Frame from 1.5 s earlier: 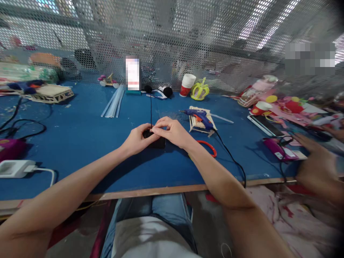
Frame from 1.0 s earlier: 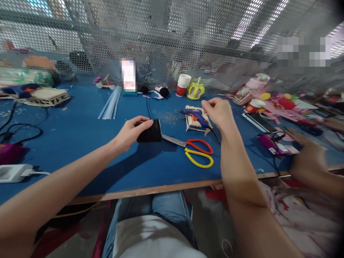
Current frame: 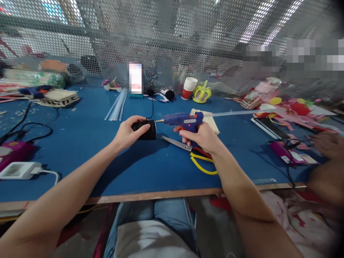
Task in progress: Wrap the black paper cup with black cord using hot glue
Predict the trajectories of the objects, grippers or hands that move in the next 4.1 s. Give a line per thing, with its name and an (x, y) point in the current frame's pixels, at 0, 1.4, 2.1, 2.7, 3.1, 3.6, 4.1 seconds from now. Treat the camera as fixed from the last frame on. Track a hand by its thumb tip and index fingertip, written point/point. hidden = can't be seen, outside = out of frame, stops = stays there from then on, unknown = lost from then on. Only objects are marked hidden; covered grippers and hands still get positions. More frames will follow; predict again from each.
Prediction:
blue hot glue gun: (183, 121) (184, 125) (182, 125) (182, 126) stops
right hand: (180, 131)/(178, 131) (180, 133)/(184, 139) (179, 134)/(185, 139) (179, 134)/(183, 138) (180, 135)/(179, 135) (180, 137)/(178, 135) (181, 136)/(180, 136)

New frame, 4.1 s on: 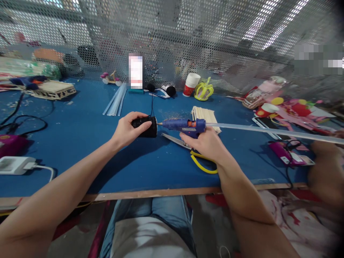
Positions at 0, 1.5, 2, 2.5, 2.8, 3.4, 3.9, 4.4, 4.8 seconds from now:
black cord-wrapped paper cup: (146, 128) (146, 127) (147, 128) (153, 133) (153, 134) stops
blue hot glue gun: (185, 125) (210, 107) (204, 113) (206, 116) stops
black cord: (152, 105) (152, 105) (152, 105) (152, 105) (158, 109) (171, 111) (167, 113) (163, 113) (162, 113)
left hand: (150, 123)/(147, 118) (150, 123)/(148, 117) (151, 124)/(149, 118) (158, 138)/(157, 122) (158, 136)/(153, 123) (160, 134)/(156, 130) (160, 136)/(157, 129) (158, 136)/(156, 127) (158, 133)/(156, 127)
right hand: (183, 133)/(181, 134) (200, 115)/(201, 120) (203, 113)/(209, 118) unknown

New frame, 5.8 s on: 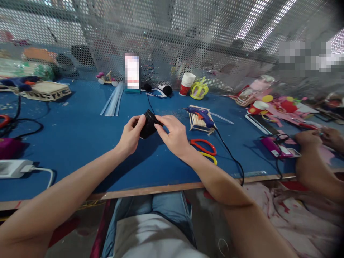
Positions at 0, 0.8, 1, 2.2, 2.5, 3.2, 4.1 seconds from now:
left hand: (145, 115)/(147, 119) (154, 126)/(147, 115) (154, 126)/(146, 115) (157, 129)/(149, 117) (156, 127)/(149, 116) (158, 132)/(150, 115) (156, 137)/(159, 117)
right hand: (157, 125)/(152, 118) (158, 122)/(158, 122) (157, 123)/(158, 123) (161, 117)/(159, 127) (159, 121)/(158, 124) (158, 123)/(159, 128) (168, 110)/(160, 125)

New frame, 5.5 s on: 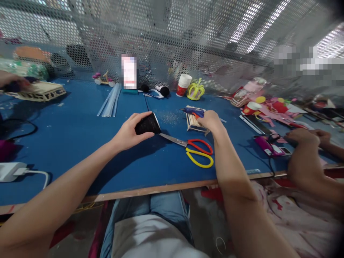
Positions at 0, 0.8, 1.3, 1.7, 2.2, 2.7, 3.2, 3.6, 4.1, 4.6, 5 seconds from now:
black cord-wrapped paper cup: (148, 125) (143, 124) (143, 123) (143, 124) (143, 124) (144, 125) (145, 125) (145, 125) (143, 122) stops
blue hot glue gun: (197, 113) (178, 119) (178, 123) (178, 122) (177, 122) (177, 122) (176, 121) (177, 121) (176, 123) (177, 123) (182, 120)
left hand: (153, 133)/(152, 113) (148, 131)/(147, 114) (148, 129)/(146, 113) (148, 131)/(147, 114) (148, 132)/(148, 114) (147, 133)/(150, 114) (146, 132)/(151, 115) (148, 133)/(150, 115) (148, 130)/(147, 112) (148, 129)/(146, 111) (146, 127)/(144, 111)
right hand: (196, 118)/(198, 118) (174, 128)/(175, 130) (177, 130)/(175, 130) (177, 130)/(175, 130) (176, 129)/(175, 130) (176, 128)/(175, 129) (176, 128)/(175, 127) (175, 128)/(176, 129) (175, 130)/(174, 128) (176, 129)/(175, 130) (178, 129)/(181, 132)

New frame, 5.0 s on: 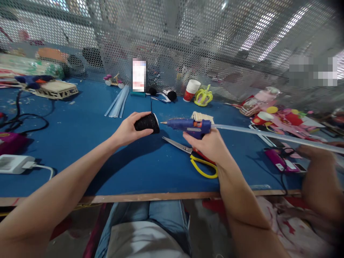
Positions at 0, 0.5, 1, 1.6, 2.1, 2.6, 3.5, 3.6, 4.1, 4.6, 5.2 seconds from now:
black cord-wrapped paper cup: (147, 123) (148, 125) (152, 133) (153, 137) (154, 138) (150, 125) (163, 156) (163, 156) (164, 156) (165, 145) (163, 144)
blue hot glue gun: (190, 126) (207, 115) (207, 122) stops
black cord: (151, 105) (151, 105) (151, 105) (170, 121) (169, 122) (155, 116) (155, 116) (155, 116) (155, 116) (156, 116) (152, 116)
left hand: (152, 130)/(151, 113) (153, 131)/(152, 114) (154, 142)/(162, 123) (155, 145)/(158, 129) (156, 145)/(158, 130) (151, 124)/(152, 117) (154, 139)/(153, 143) (155, 140)/(152, 143) (155, 142)/(152, 144) (153, 134)/(152, 136) (152, 130)/(149, 132)
right hand: (184, 135)/(187, 138) (205, 117)/(210, 124) (171, 112)/(165, 123) (169, 110)/(168, 113) (167, 108)/(166, 113) (166, 121)/(164, 125) (174, 148)/(171, 146) (175, 149)/(171, 146) (174, 148)/(171, 146) (174, 139)/(171, 138) (173, 140)/(171, 137)

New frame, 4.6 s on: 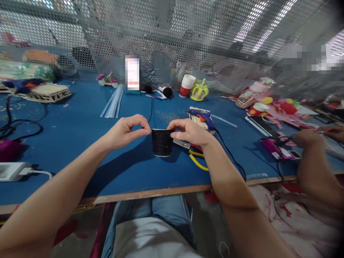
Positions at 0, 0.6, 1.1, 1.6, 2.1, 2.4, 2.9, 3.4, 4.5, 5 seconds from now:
black cord-wrapped paper cup: (162, 142) (160, 141) (158, 143) (157, 144) (157, 143) (158, 143) (159, 144) (156, 144) stops
right hand: (171, 135)/(168, 134) (171, 136)/(168, 134) (170, 137)/(166, 135) (168, 138)/(167, 135) (164, 130)/(167, 134) (165, 131)/(167, 133) (167, 130)/(171, 132) (162, 133)/(162, 136) (160, 133)/(159, 136) (159, 131)/(161, 134)

